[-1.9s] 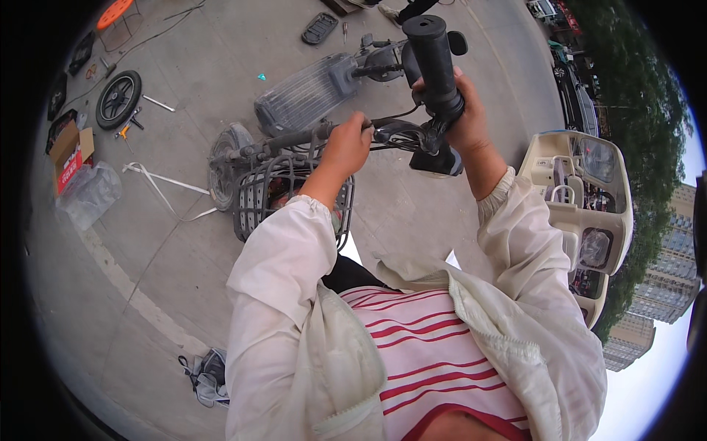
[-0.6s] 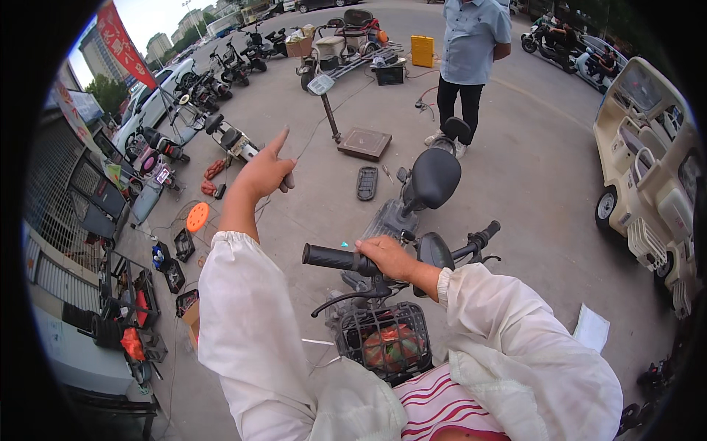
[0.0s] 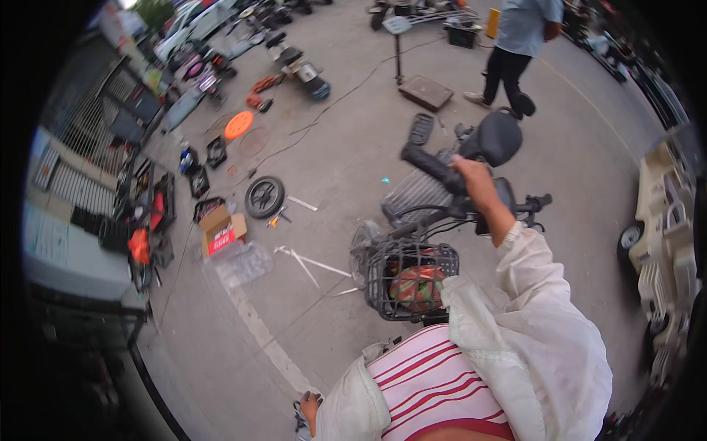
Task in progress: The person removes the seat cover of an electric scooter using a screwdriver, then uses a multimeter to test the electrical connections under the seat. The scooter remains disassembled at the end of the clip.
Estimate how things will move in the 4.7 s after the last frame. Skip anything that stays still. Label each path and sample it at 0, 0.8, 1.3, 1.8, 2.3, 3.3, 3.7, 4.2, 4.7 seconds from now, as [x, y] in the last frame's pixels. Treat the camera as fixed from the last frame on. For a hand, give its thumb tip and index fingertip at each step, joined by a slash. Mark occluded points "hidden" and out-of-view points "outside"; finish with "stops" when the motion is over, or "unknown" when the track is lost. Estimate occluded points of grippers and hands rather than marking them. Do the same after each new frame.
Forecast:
red digital multimeter: hidden outside outside outside outside outside outside outside [113, 434]
left hand: [313, 392]/[311, 388] outside [249, 439]/[255, 438] outside outside [157, 424]/[157, 421] [138, 409]/[138, 407] outside/[143, 440] [114, 432]/[117, 432]
right hand: [460, 160]/[455, 169] [267, 265]/[269, 266] [159, 372]/[162, 370] [171, 346]/[173, 345] [144, 406]/[146, 405] outside [175, 440]/[174, 437] outside outside

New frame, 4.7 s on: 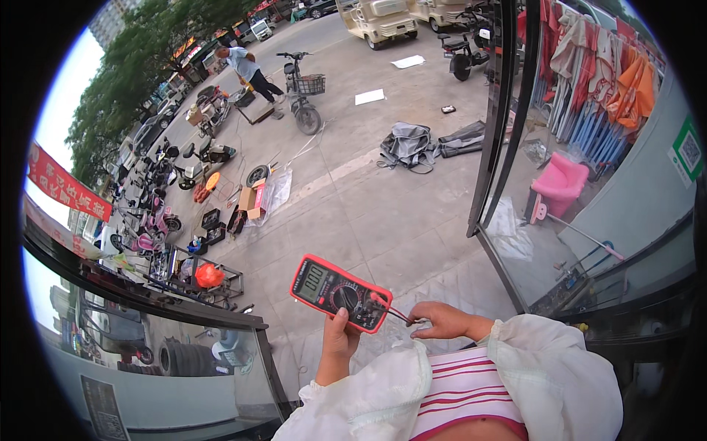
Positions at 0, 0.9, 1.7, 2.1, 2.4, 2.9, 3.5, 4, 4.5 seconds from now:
red digital multimeter: [341, 293] [247, 176] [263, 99] [272, 88] [291, 62] [305, 45] [307, 45] [295, 62] [291, 71]
gray test probe with red lead: hidden hidden hidden [397, 82] [400, 74] [361, 42] [347, 36] [316, 44] [302, 54]
gray test probe with black lead: hidden hidden hidden [396, 85] [400, 76] [361, 43] [348, 37] [317, 43] [303, 53]
left hand: [345, 310]/[347, 292] [240, 199]/[236, 193] [257, 105]/[256, 108] [268, 91]/[269, 93] [290, 62]/[291, 63] [306, 45]/[306, 46] [308, 45]/[308, 47] [295, 61]/[295, 64] [291, 70]/[290, 73]
right hand: [414, 336]/[410, 322] [396, 143]/[397, 141] [406, 93]/[410, 96] [400, 76]/[400, 81] [408, 66]/[405, 72] [366, 36]/[363, 40] [350, 32]/[349, 36] [316, 43]/[316, 44] [303, 53]/[302, 54]

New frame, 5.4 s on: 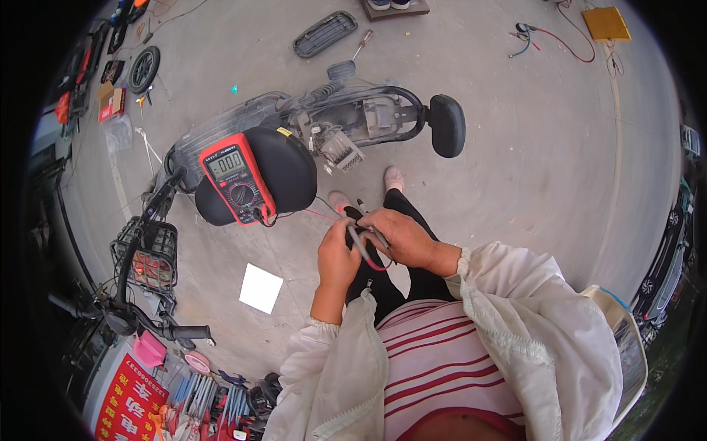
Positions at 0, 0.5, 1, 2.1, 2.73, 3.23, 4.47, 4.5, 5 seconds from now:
gray test probe with red lead: [357, 240] [338, 194] [340, 187] [338, 185] [343, 184] [340, 184] [335, 185] [335, 185] [330, 190]
gray test probe with black lead: [372, 237] [361, 180] [355, 182] [349, 180] [347, 179] [344, 180] [349, 185] [349, 185] [360, 183]
left hand: [359, 233]/[350, 221] [343, 187]/[337, 184] [345, 182]/[339, 178] [343, 179]/[338, 175] [345, 178]/[340, 176] [347, 179]/[341, 176] [340, 179]/[334, 175] [340, 179]/[334, 174] [332, 177]/[323, 171]
right hand: [372, 238]/[364, 223] [363, 183]/[362, 174] [353, 182]/[351, 173] [347, 180]/[347, 172] [345, 175]/[345, 168] [342, 177]/[346, 171] [346, 182]/[346, 173] [347, 182]/[347, 174] [354, 181]/[356, 175]

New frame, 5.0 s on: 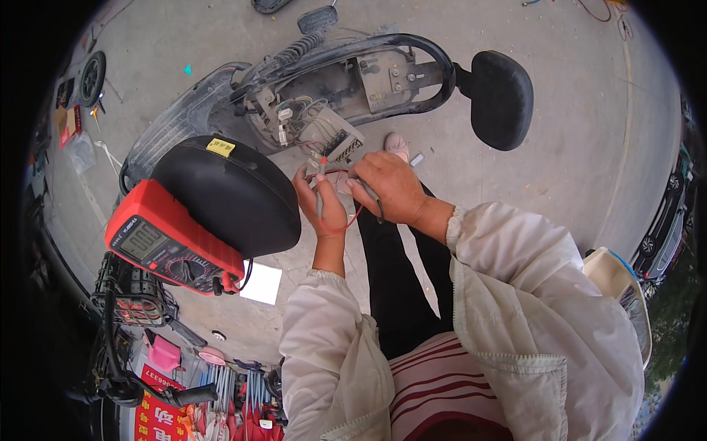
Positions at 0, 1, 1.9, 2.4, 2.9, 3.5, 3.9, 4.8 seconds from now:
gray test probe with red lead: [320, 192] [318, 184] [310, 187] [311, 191] [310, 190] [311, 179] [311, 183] [302, 192]
gray test probe with black lead: [366, 187] [323, 76] [321, 110] [319, 108] [288, 89] [319, 62] [316, 88] [294, 113]
white plastic wire connector: [283, 136] [283, 136] [305, 124] [304, 124] [294, 125] stops
left hand: [320, 175]/[307, 164] [318, 172]/[298, 148] [316, 167]/[311, 145] [312, 173]/[310, 156] [312, 172]/[314, 154] [310, 173]/[315, 155] [306, 171]/[311, 153] [305, 173]/[294, 145]
right hand: [356, 185]/[358, 175] [313, 90]/[313, 80] [304, 128]/[305, 121] [308, 127]/[311, 120] [285, 97]/[293, 88] [299, 72]/[318, 79] [299, 116]/[320, 85] [288, 128]/[276, 131]

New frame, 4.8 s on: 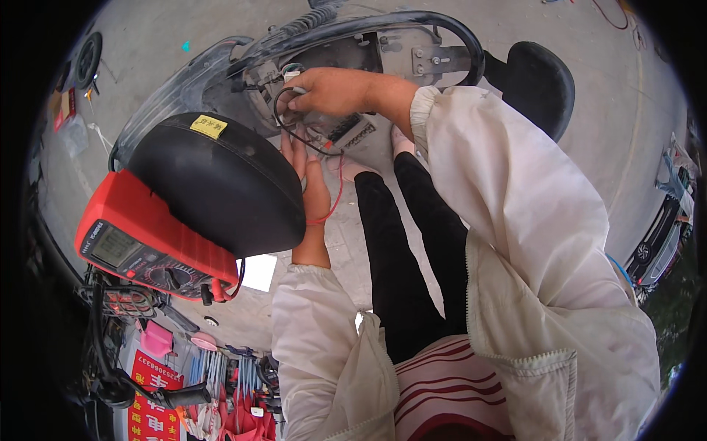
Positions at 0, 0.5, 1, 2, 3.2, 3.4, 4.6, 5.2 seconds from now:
gray test probe with red lead: [305, 180] [301, 177] [299, 180] [303, 179] [298, 180] [298, 180] [319, 157] [291, 163]
gray test probe with black lead: [300, 90] [301, 101] [299, 121] [304, 134] [348, 163] [347, 163] [361, 133] [358, 143]
white plastic wire connector: [301, 103] [301, 103] [301, 103] [293, 117] [301, 119] [300, 119] [296, 116] [286, 121]
left hand: [309, 159]/[298, 127] [311, 157]/[284, 127] [309, 158]/[287, 124] [315, 156]/[285, 123] [315, 158]/[288, 119] [315, 156]/[287, 120] [323, 146]/[292, 115] [304, 140]/[274, 115]
right hand: [293, 107]/[278, 110] [311, 113]/[300, 108] [303, 125]/[294, 116] [315, 128]/[296, 120] [333, 161]/[330, 147] [331, 160]/[328, 146] [341, 130]/[335, 126] [340, 143]/[336, 131]

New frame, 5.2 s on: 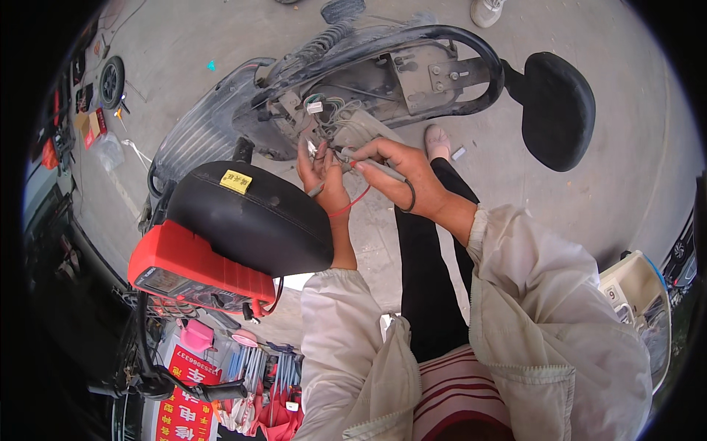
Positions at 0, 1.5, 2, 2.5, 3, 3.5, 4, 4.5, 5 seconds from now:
gray test probe with red lead: [323, 184] [336, 179] [324, 180] [313, 176] [299, 180] [299, 180] [301, 179] [306, 177] [325, 168]
gray test probe with black lead: [381, 169] [414, 161] [389, 163] [376, 155] [365, 172] [359, 173] [360, 169] [365, 160] [364, 170]
left hand: [333, 162]/[302, 139] [324, 167]/[336, 170] [318, 154]/[305, 148] [314, 149]/[312, 136] [305, 152]/[309, 137] [299, 155]/[307, 139] [303, 152]/[312, 141] [305, 151]/[309, 141] [311, 148]/[313, 137]
right hand: [364, 171]/[359, 158] [402, 164]/[400, 152] [376, 167]/[375, 154] [360, 157]/[358, 148] [353, 176]/[350, 167] [348, 180]/[346, 170] [350, 173]/[346, 161] [348, 165]/[345, 157] [350, 173]/[347, 162]

